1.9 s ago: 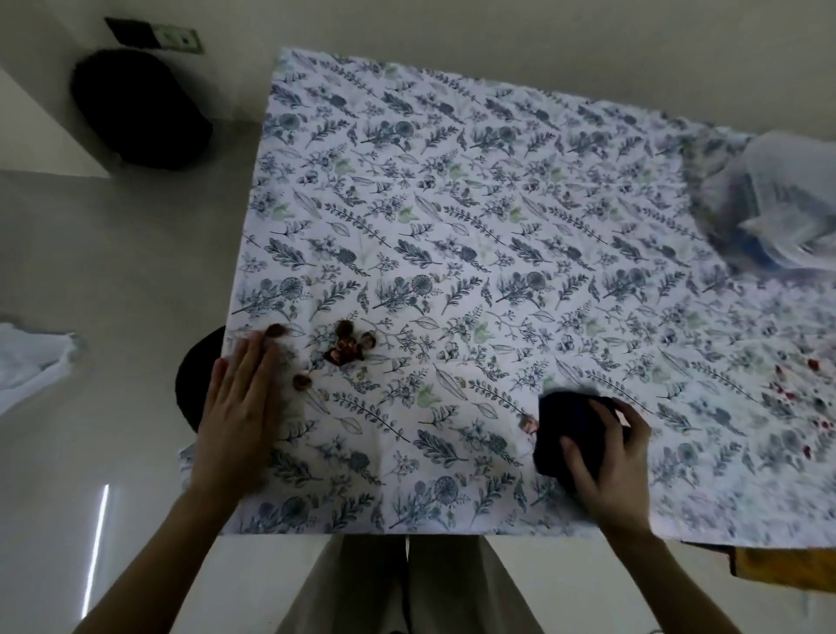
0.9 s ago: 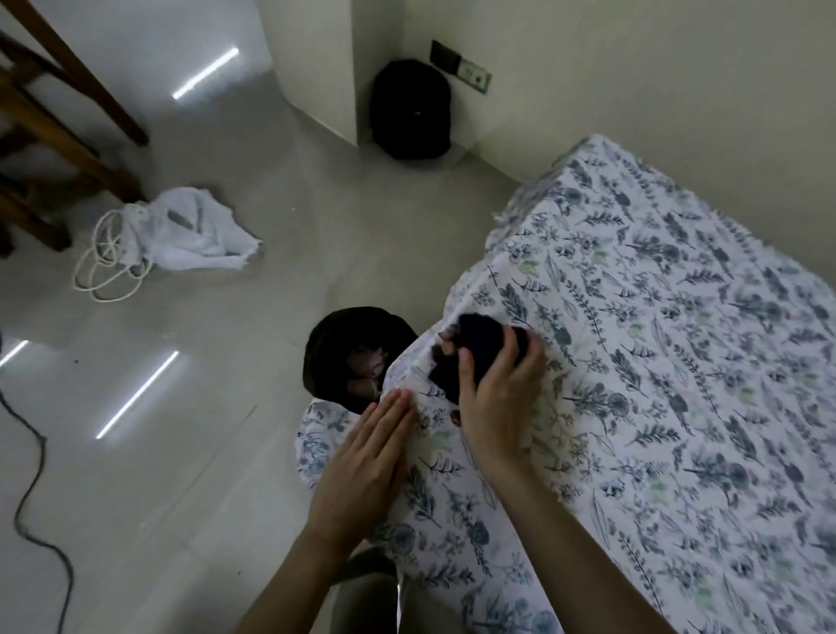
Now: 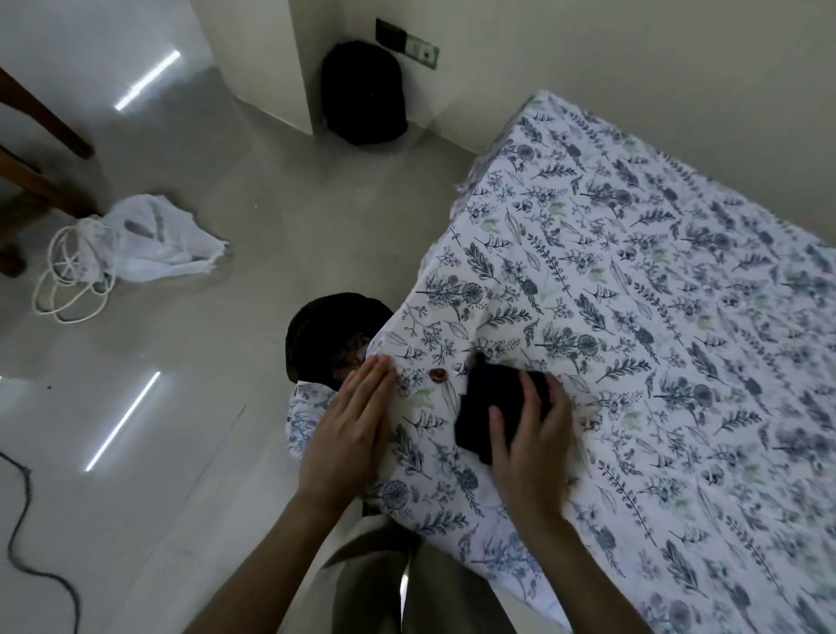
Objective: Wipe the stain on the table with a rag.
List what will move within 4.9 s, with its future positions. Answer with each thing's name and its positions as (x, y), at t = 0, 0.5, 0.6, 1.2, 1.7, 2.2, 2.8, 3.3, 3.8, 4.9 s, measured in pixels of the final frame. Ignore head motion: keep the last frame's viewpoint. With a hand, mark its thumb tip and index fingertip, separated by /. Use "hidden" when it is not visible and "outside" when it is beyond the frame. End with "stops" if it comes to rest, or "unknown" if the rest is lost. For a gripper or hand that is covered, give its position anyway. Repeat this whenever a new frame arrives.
dark navy rag: (502, 409) (435, 340) (486, 373) (478, 394) (630, 564) outside outside outside outside outside
left hand: (388, 412)/(388, 368) (384, 408)/(378, 367) (385, 407)/(380, 368) (398, 414)/(397, 368) (635, 507)/(647, 475) outside outside outside outside outside
right hand: (498, 406)/(525, 376) (444, 338)/(457, 303) (487, 365)/(502, 332) (470, 397)/(496, 355) (633, 588)/(664, 539) outside outside outside outside outside

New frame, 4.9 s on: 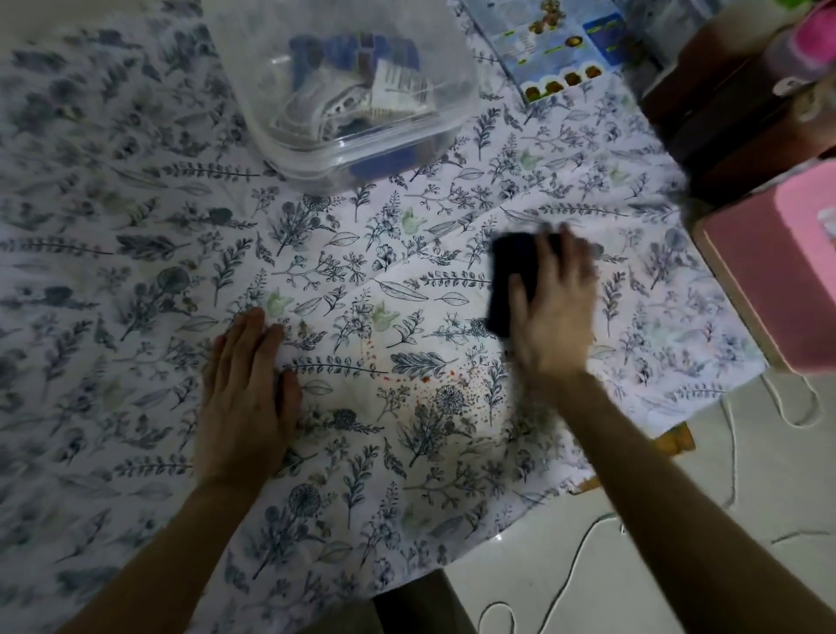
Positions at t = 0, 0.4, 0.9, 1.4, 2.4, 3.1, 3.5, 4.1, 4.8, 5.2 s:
dark navy rag: (526, 284) (397, 370) (607, 323) (442, 424) (420, 430) (422, 246) (566, 331) (414, 259) (550, 204) (493, 284)
right hand: (509, 274)/(533, 241) (408, 377)/(419, 324) (598, 315)/(638, 286) (462, 431)/(472, 376) (440, 444)/(440, 385) (415, 252)/(444, 195) (565, 338)/(572, 292) (412, 267)/(426, 209) (541, 201)/(556, 164) (504, 281)/(497, 240)

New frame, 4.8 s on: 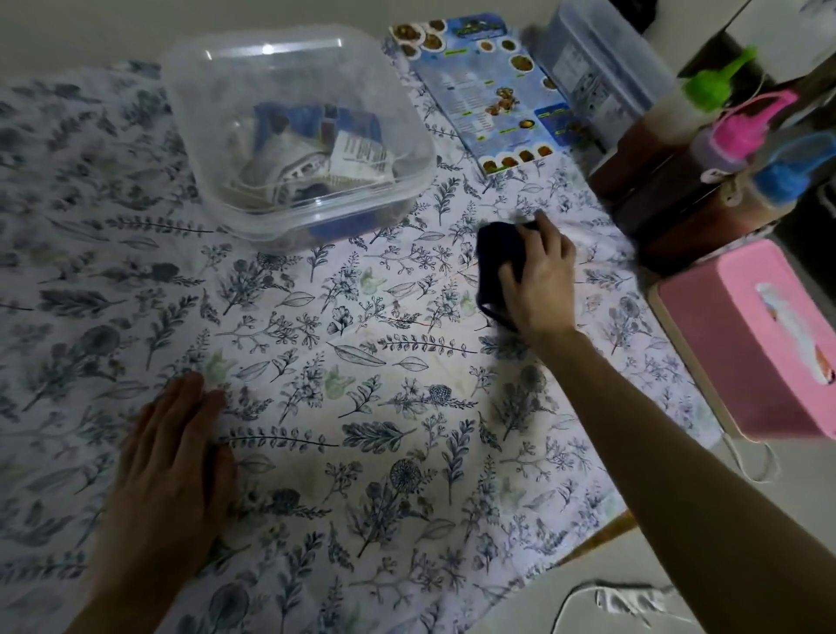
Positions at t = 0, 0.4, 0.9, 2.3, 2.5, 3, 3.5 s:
dark navy rag: (509, 271) (453, 349) (419, 327) (506, 485) (489, 369) (208, 532) (267, 390)
left hand: (225, 446)/(212, 393) (225, 446)/(210, 395) (225, 445)/(214, 394) (220, 443)/(213, 395) (210, 444)/(212, 396) (52, 517)/(75, 452) outside
right hand: (501, 267)/(514, 233) (465, 347)/(458, 305) (424, 323)/(422, 284) (502, 503)/(494, 437) (490, 369)/(502, 326) (228, 547)/(214, 480) (253, 395)/(287, 348)

